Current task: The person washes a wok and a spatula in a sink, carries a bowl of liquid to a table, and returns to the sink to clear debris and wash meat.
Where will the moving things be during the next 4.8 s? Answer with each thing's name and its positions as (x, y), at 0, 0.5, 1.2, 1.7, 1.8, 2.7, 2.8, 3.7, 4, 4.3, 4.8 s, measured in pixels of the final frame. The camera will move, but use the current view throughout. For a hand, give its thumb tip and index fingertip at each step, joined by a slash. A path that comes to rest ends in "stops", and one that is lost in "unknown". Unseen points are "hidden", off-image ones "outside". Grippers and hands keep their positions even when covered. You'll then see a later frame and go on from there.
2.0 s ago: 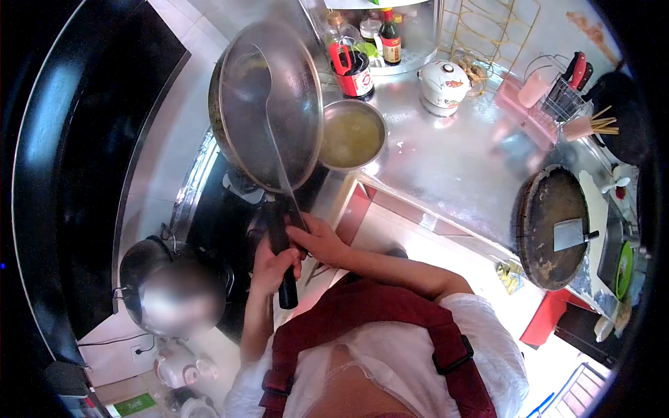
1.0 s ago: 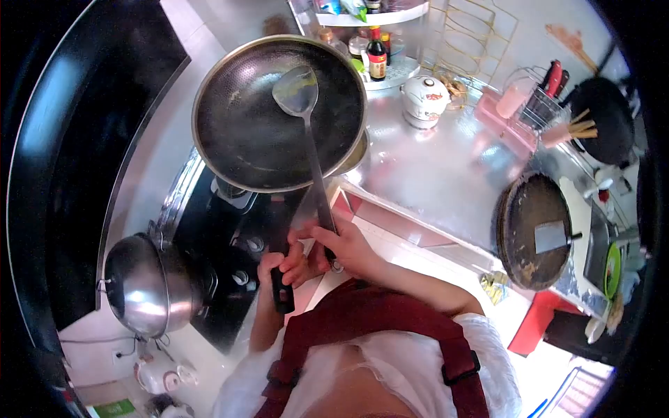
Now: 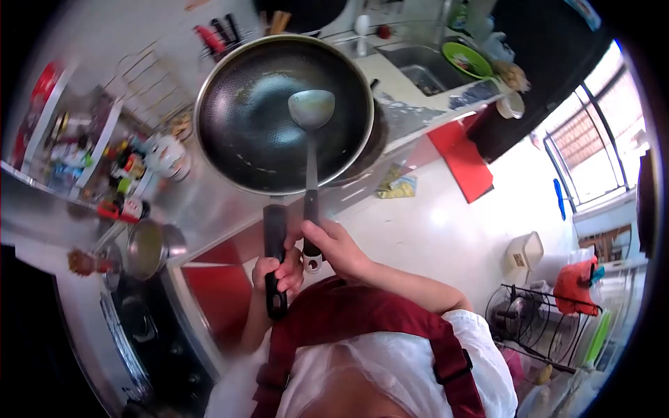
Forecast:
dark wok with black handle: (284, 115) (432, 84) (441, 63) (427, 64) stops
metal spatula with black handle: (311, 167) (439, 121) (451, 79) (424, 64) stops
cream long-handled dish brush: hidden hidden (364, 21) (364, 21) (364, 21) (364, 21) (364, 21) (372, 19) (375, 18) (395, 21) (446, 61)
left hand: (273, 261)/(288, 248) (424, 146)/(434, 145) (444, 80)/(446, 83) (448, 80)/(451, 80) (447, 80)/(450, 80) (425, 54)/(427, 59) (420, 55)/(423, 58) (363, 4)/(354, 1) (366, 4)/(364, 4) (403, 23)/(401, 22) (441, 55)/(438, 55)
right hand: (306, 222)/(292, 233) (444, 133)/(432, 147) (456, 70)/(451, 88) (444, 45)/(443, 42) (437, 38)/(437, 31) (427, 43)/(421, 46) (429, 43)/(422, 46) (435, 51)/(431, 53) (434, 52)/(430, 55) (434, 49)/(429, 56) (448, 64)/(449, 67)

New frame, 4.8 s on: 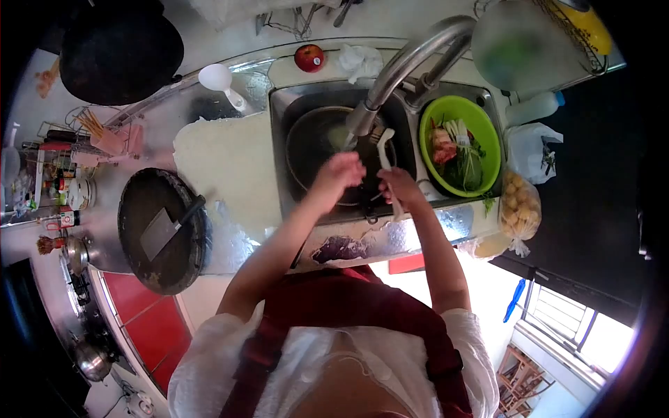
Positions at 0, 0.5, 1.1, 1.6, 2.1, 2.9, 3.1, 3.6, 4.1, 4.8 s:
metal spatula with black handle: (343, 148) (355, 171) (328, 173) (290, 171) (296, 177) (301, 181) (304, 184) (335, 170) (327, 159) (317, 176)
cream long-handled dish brush: (386, 159) (392, 160) (355, 156) (333, 144) (390, 152) (365, 191) (384, 156) (382, 155) (364, 152) (372, 165)
left hand: (355, 166)/(357, 157) (380, 203)/(360, 190) (319, 201)/(318, 197) (296, 231)/(287, 225) (295, 235)/(290, 227) (291, 230)/(285, 221) (293, 229)/(285, 219) (307, 197)/(317, 209) (307, 178)/(316, 186) (295, 209)/(290, 207)
right hand: (380, 171)/(381, 176) (396, 184)/(399, 184) (364, 171)/(370, 167) (337, 163)/(342, 161) (402, 159)/(405, 159) (393, 195)/(392, 194) (395, 172)/(397, 172) (392, 174)/(393, 173) (375, 171)/(378, 167) (362, 183)/(363, 173)

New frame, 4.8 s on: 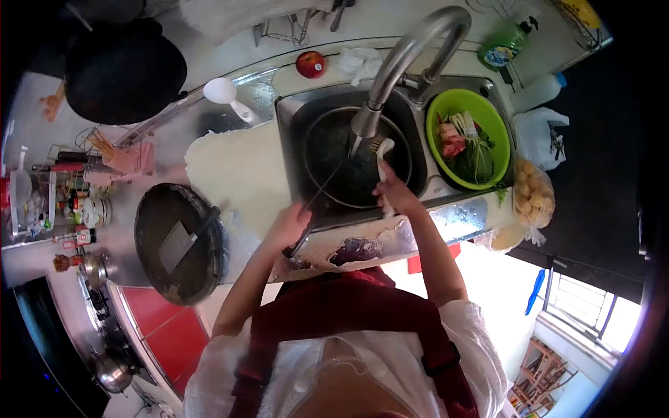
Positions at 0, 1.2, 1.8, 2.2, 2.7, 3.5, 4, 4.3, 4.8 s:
dark wok with black handle: (356, 158) (356, 158) (356, 158) (356, 158) (356, 158) (356, 158) (358, 158) (361, 163) (370, 170)
metal spatula with black handle: (328, 180) (328, 177) (328, 177) (328, 177) (328, 177) (330, 176) (303, 167) (298, 154) (306, 151)
cream long-handled dish brush: (383, 165) (262, 35) (256, 31) (255, 44) (254, 60) stops
left hand: (308, 214)/(304, 212) (303, 224)/(300, 210) (309, 226)/(304, 211) (304, 227)/(300, 208) (310, 222)/(303, 207) (309, 212)/(303, 196) (284, 188)/(280, 176) (262, 187)/(258, 172) (262, 193)/(258, 177)
right hand: (373, 183)/(374, 173) (231, 33)/(237, 46) (223, 28)/(232, 39) (225, 36)/(237, 41) (359, 137)/(358, 120) (339, 210)/(338, 204) (313, 225)/(304, 215) (318, 228)/(310, 217) (365, 157)/(375, 146)

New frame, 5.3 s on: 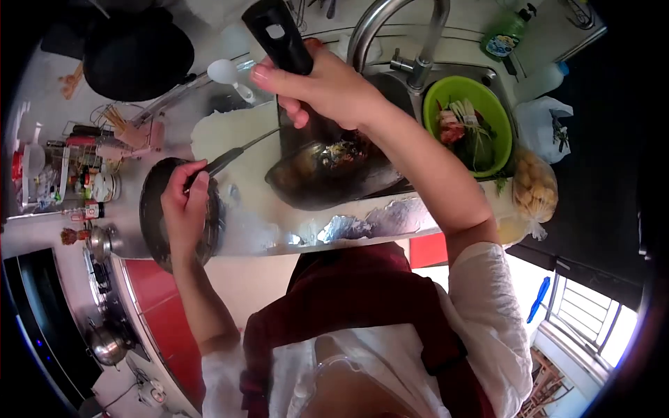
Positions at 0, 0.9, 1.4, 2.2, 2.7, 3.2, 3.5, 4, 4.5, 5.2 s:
dark wok with black handle: (337, 162) (306, 233) (328, 230) (354, 222) (351, 228) (223, 245) (146, 278) (121, 313) (101, 311) (84, 288)
metal spatula with black handle: (253, 143) (244, 198) (273, 235) (344, 241) (93, 285) stops
left hand: (203, 177)/(205, 169) (189, 221)/(193, 213) (230, 270)/(230, 257) (339, 305)/(355, 308) (372, 330)/(379, 327) (303, 357)/(314, 342) (215, 358)/(221, 346) (154, 342)/(159, 336) (117, 315)/(121, 310) (90, 297)/(92, 294)
right hand: (253, 76)/(277, 87) (247, 321)/(236, 276) (311, 342)/(299, 327) (375, 335)/(377, 309) (359, 340)/(367, 312) (297, 361)/(295, 331) (225, 361)/(211, 335) (161, 353)/(149, 335) (120, 322)/(113, 313) (98, 301)/(95, 289)

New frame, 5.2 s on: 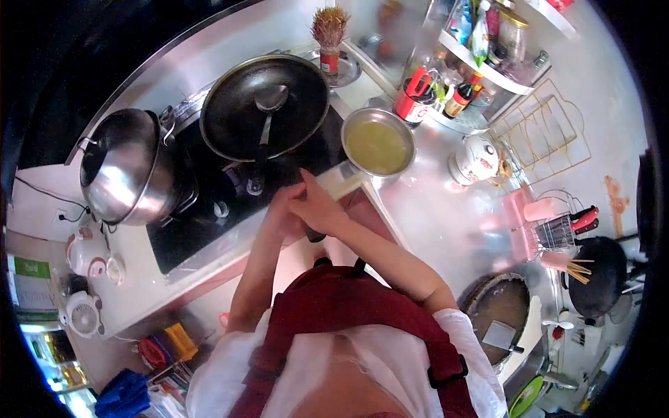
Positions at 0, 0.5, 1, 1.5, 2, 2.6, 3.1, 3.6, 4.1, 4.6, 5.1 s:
dark wok with black handle: (264, 109) (263, 88) (278, 86) (278, 86) (278, 86) (278, 86) (278, 86) hidden hidden hidden hidden
metal bowl of yellow broth: (377, 143) (377, 143) (377, 143) (387, 146) (434, 177) (479, 305) outside outside outside outside hidden
left hand: (297, 179)/(311, 183) (282, 154)/(292, 155) (332, 165)/(335, 163) (352, 141)/(348, 137) (400, 162)/(399, 154) (470, 270)/(472, 259) (474, 403)/(478, 400) outside outside outside unknown
right hand: (292, 202)/(305, 171) (277, 166)/(289, 147) (411, 175)/(405, 177) (418, 164)/(420, 162) (461, 205)/(462, 203) (479, 342)/(480, 341) outside outside outside outside unknown

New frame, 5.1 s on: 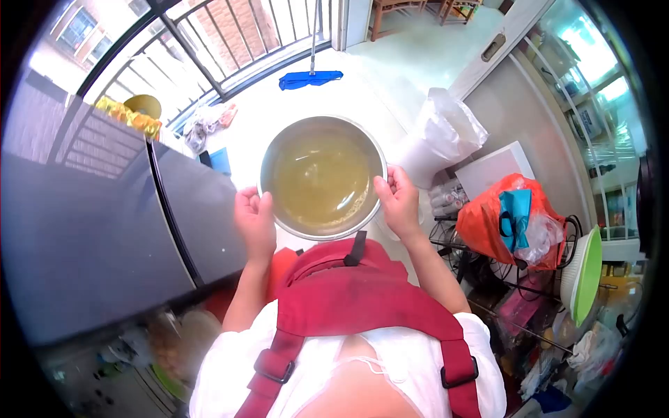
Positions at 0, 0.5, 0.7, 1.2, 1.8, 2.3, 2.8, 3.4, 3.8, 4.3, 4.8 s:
metal bowl of yellow broth: (323, 178) (347, 62) (365, 32) outside outside outside (524, 11) (559, 51) (573, 75) (583, 89) (584, 100)
left hand: (266, 195)/(260, 190) (297, 65)/(294, 63) (320, 31)/(316, 31) outside outside outside (519, 2)/(519, 4) (556, 42)/(556, 44) (572, 69)/(572, 70) (583, 84)/(583, 84) (584, 96)/(583, 97)
right hand: (378, 179)/(378, 174) (390, 72)/(390, 70) (403, 43)/(403, 43) (422, 1)/(424, 4) outside (503, 2)/(503, 5) (531, 19)/(530, 21) (563, 57)/(563, 60) (574, 78)/(574, 80) (584, 90)/(584, 93) (583, 100)/(582, 101)

